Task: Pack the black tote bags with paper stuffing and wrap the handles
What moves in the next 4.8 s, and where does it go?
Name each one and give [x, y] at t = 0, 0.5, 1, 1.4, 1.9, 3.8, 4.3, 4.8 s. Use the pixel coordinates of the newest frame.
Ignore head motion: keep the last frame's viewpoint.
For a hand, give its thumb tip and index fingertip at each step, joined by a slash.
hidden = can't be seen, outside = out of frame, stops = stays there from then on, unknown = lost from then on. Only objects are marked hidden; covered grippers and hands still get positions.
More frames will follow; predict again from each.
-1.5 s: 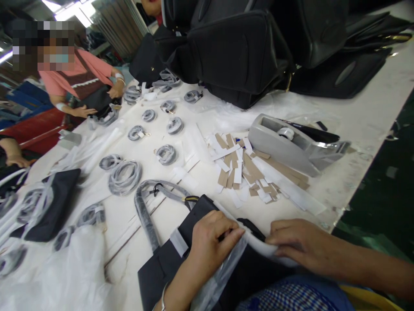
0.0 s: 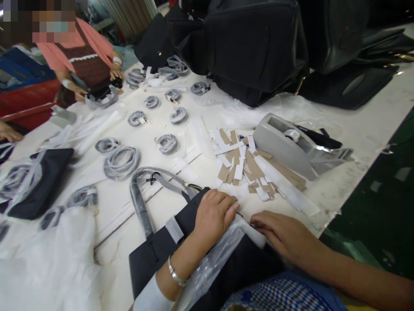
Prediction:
black tote bag: [194, 263] [202, 260] [194, 258] [191, 261] [188, 254] hidden [201, 230] [201, 230]
white foam strip: [250, 231] [252, 233] [253, 248] [246, 248] [241, 241] hidden hidden hidden
left hand: [236, 205]/[237, 204] [234, 205]/[237, 199] [267, 295]/[274, 287] [253, 281]/[263, 276] [247, 267]/[252, 252] unknown
right hand: [261, 227]/[250, 226] [267, 254]/[258, 230] [267, 263]/[267, 259] [256, 255]/[254, 259] [261, 253]/[248, 248] unknown

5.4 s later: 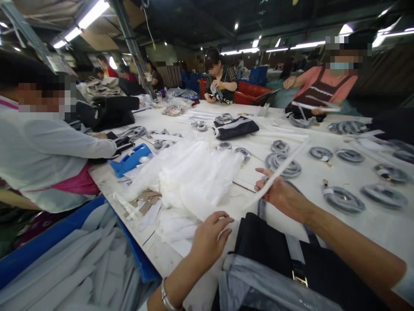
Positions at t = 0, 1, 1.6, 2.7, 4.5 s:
black tote bag: [298, 281] [298, 281] [297, 270] [304, 276] [302, 288]
white foam strip: [275, 175] [281, 174] [249, 199] [244, 217] [237, 262]
left hand: [229, 233]/[235, 224] [119, 248]/[122, 237] [244, 240]/[255, 239] [245, 223]/[246, 223] [219, 294]/[225, 289]
right hand: [272, 176]/[258, 171] [270, 191]/[269, 190] [255, 208]/[254, 206] [247, 209]/[236, 210] [245, 245]/[244, 240]

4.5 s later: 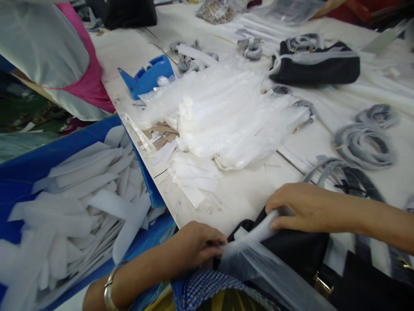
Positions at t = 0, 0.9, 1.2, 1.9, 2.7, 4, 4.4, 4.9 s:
black tote bag: [304, 272] [303, 273] [311, 279] outside outside outside outside outside
white foam strip: [252, 237] [251, 249] [250, 247] hidden hidden hidden hidden hidden
left hand: [223, 254]/[229, 251] [219, 235]/[231, 245] [227, 243]/[245, 247] [262, 254]/[281, 239] outside outside outside outside
right hand: [271, 227]/[267, 219] [310, 291]/[284, 257] unknown

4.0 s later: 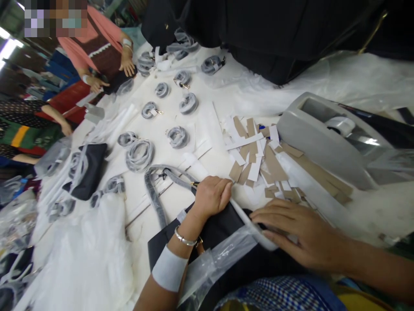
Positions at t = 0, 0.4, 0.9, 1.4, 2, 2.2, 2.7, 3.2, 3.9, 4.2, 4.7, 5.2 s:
black tote bag: [217, 255] [216, 271] [205, 303] [205, 295] [204, 289] [208, 281] [203, 277] [202, 220] [188, 244] [195, 238] [191, 231] [183, 235]
white foam strip: [249, 225] [243, 216] hidden hidden hidden hidden hidden hidden hidden hidden hidden hidden
left hand: [230, 186]/[231, 187] [235, 184]/[232, 182] [197, 289]/[197, 255] outside/[183, 285] outside/[204, 290] outside/[209, 294] [148, 229]/[156, 220] [155, 171]/[155, 165] [114, 171]/[125, 165] [131, 173]/[137, 165] [127, 166]/[134, 158] [97, 161]/[109, 143]
right hand: [266, 232]/[250, 222] [262, 258]/[249, 249] [253, 271]/[230, 256] [243, 276]/[211, 281] [232, 273]/[208, 267] [238, 257]/[225, 240] [175, 203]/[173, 198] [161, 176]/[163, 174] [167, 212]/[176, 209] [193, 214]/[189, 205] [148, 174]/[147, 167] [134, 159]/[133, 157]

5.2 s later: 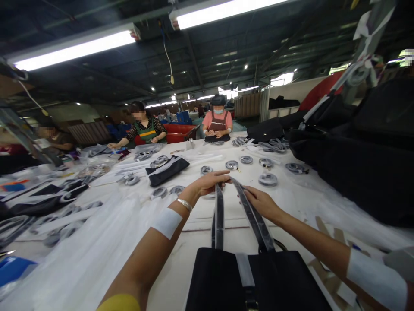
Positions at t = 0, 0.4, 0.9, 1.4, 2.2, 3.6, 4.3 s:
black tote bag: [249, 287] [252, 287] [251, 288] [250, 285] [249, 279] outside outside
coiled plastic-wrapped strap: [250, 195] [250, 195] [250, 195] [250, 195] [251, 195] [250, 272] [253, 284]
left hand: [231, 179]/[233, 173] [232, 201]/[235, 189] [227, 213]/[223, 209] [218, 218]/[226, 203] [235, 180]/[234, 188] [271, 282]/[259, 288] outside/[279, 287]
right hand: [243, 191]/[236, 188] [246, 189]/[243, 188] [251, 189]/[247, 188] [247, 192]/[244, 191] [252, 187]/[248, 189] [284, 301]/[260, 289] outside/[267, 309]

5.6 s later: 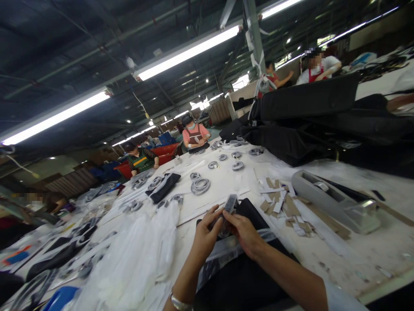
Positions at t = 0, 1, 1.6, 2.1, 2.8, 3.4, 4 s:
black tote bag: [239, 268] [245, 255] [246, 255] [247, 270] [241, 278] stops
coiled plastic-wrapped strap: [225, 223] [222, 220] [220, 221] [222, 227] [229, 231] [230, 228] [233, 231]
small cardboard strip: hidden [271, 184] [256, 181] [230, 215] [220, 220] [227, 225] [229, 232]
left hand: [223, 219]/[223, 208] [217, 219]/[217, 211] [214, 216]/[216, 209] [219, 220]/[220, 211] [225, 228]/[219, 214] [229, 230]/[227, 222] [230, 236]/[231, 225]
right hand: [224, 211]/[219, 216] [273, 193]/[270, 191] [260, 187]/[259, 191] [230, 221]/[231, 225] [228, 225]/[223, 226] [233, 231]/[227, 227] [229, 232]/[230, 231]

